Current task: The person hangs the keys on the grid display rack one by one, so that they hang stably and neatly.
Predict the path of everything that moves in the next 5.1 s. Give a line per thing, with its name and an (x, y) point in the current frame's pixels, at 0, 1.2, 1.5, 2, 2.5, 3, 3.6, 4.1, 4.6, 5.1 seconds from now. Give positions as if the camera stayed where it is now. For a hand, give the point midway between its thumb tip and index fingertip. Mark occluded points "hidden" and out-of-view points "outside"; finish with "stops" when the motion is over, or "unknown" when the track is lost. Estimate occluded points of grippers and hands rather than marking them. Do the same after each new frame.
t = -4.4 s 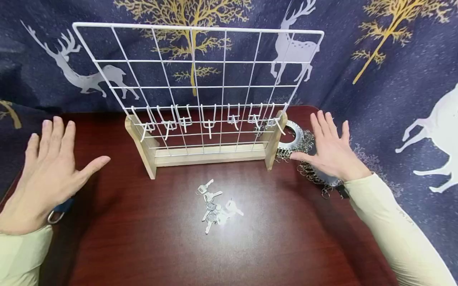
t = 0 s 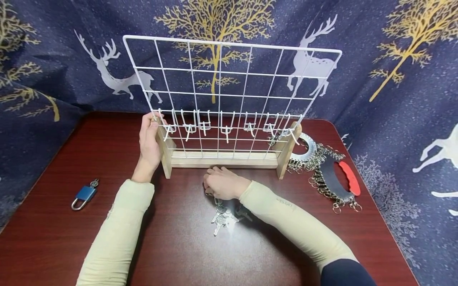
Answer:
small silver key: hidden (204, 189) (202, 183) (195, 166) (192, 158) (182, 158) (171, 151) (169, 145) stops
left hand: (157, 119) (166, 127) (168, 129) stops
right hand: (208, 191) (202, 186) (199, 181) (193, 164) (189, 153) (180, 151) (169, 145) (167, 139) stops

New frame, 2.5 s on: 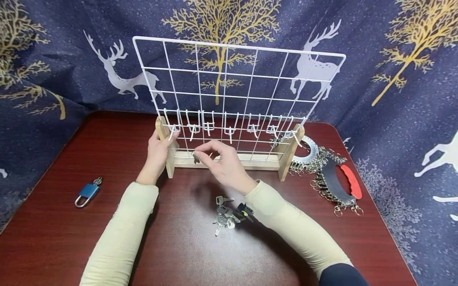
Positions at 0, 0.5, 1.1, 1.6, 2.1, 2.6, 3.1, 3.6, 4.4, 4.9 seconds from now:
small silver key: (195, 158) (187, 158) (176, 151) (173, 145) stops
right hand: (193, 153) (185, 150) (174, 144) (173, 138) (171, 138) (171, 141) (177, 159) (217, 188) (214, 204) (214, 202)

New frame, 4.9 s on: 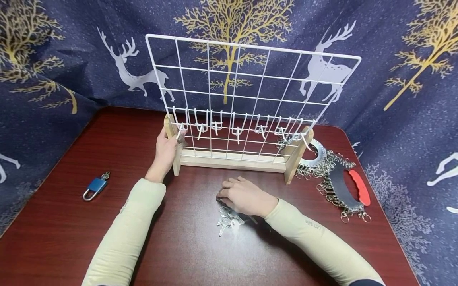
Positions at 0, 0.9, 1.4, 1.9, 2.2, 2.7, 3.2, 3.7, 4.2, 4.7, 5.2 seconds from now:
small silver key: (223, 199) (221, 193) (220, 193) (218, 188) (212, 182) (205, 170) (200, 159) (199, 152) (199, 146) stops
right hand: (219, 201) (223, 193) (224, 191) (219, 185) (213, 180) (207, 168) (203, 155) (202, 148) (202, 144) stops

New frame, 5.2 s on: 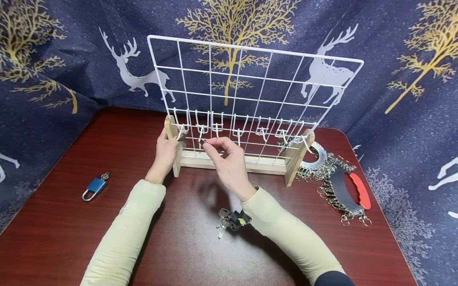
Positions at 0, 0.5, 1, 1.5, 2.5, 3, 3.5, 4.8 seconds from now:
small silver key: (223, 216) (223, 216) (223, 216) (222, 216) (220, 214) (215, 204) (215, 195) (217, 155)
right hand: (204, 145) (208, 161) (218, 193) (219, 211) (222, 208) (219, 201) (216, 190) (217, 150)

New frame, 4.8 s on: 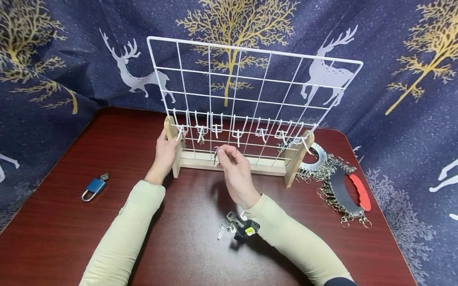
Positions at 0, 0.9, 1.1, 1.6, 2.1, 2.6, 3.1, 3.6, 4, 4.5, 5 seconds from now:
small silver key: (216, 156) (218, 148) (218, 146) (219, 146) (218, 144) (216, 141) stops
right hand: (217, 151) (220, 142) (220, 141) (219, 140) (220, 140) (219, 147) (226, 169) (219, 215) (222, 225) (220, 227) (225, 231)

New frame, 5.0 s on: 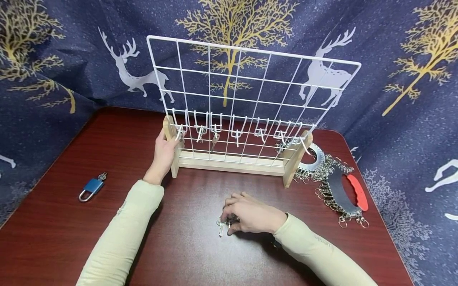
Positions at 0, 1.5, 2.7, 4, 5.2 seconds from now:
small silver key: (230, 225) (229, 217) (233, 181) (238, 159) (236, 155)
right hand: (224, 231) (227, 215) (234, 179) (241, 153) (240, 148)

